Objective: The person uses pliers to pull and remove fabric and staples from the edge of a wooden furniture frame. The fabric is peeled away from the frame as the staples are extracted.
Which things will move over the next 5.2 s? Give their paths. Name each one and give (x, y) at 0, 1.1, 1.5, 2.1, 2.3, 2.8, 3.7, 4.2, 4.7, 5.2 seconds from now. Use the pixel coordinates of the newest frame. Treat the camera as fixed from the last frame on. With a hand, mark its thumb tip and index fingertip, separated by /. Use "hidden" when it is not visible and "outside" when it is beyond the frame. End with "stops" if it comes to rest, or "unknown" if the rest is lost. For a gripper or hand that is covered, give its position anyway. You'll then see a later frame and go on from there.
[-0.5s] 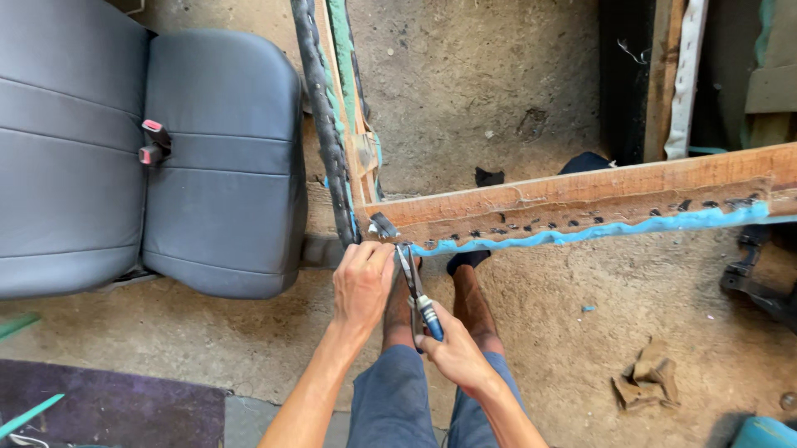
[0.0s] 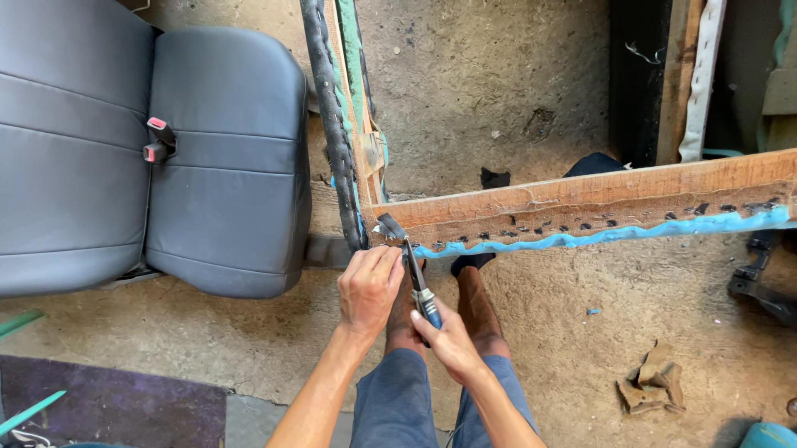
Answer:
blue-handled needle-nose pliers: (422, 294) (427, 307) (414, 291) (389, 343) (424, 331) (423, 314) (427, 314) (418, 373) (432, 366) (403, 306)
dark grey fabric trim strip: (339, 156) (339, 156) (339, 156) (339, 156) (339, 156) (339, 156) (339, 156) (323, 180) (345, 167) (361, 153)
left hand: (399, 258)/(397, 247) (392, 263)/(392, 255) (397, 267)/(395, 257) (337, 299)/(335, 293) (372, 295)/(361, 267) (384, 270)/(385, 259) (385, 275)/(391, 264) (353, 273)/(354, 251) (366, 276)/(366, 267) (382, 255)/(378, 251)
right hand: (412, 313)/(414, 314) (433, 345)/(419, 323) (414, 311)/(403, 311) (380, 377)/(383, 344) (417, 364)/(418, 337) (420, 345)/(418, 336) (417, 331)/(423, 342) (401, 392)/(409, 406) (422, 408)/(423, 385) (403, 326)/(397, 313)

